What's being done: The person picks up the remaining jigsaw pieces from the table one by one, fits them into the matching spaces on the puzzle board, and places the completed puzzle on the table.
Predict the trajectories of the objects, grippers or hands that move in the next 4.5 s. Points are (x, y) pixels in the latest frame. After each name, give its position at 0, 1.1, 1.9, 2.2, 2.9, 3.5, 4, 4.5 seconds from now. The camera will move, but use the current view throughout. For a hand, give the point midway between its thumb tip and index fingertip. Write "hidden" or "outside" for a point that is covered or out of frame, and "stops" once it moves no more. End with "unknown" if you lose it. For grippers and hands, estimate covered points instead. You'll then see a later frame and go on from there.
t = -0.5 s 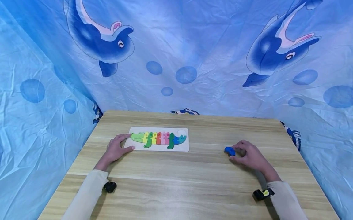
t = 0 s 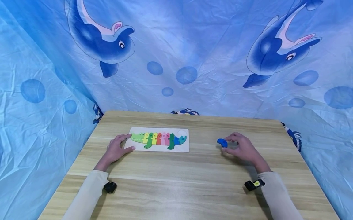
blue curved puzzle piece: (223, 142) (205, 134) (189, 130) (186, 129) (183, 130) stops
right hand: (221, 147) (203, 137) (187, 132) (183, 132) (181, 133) stops

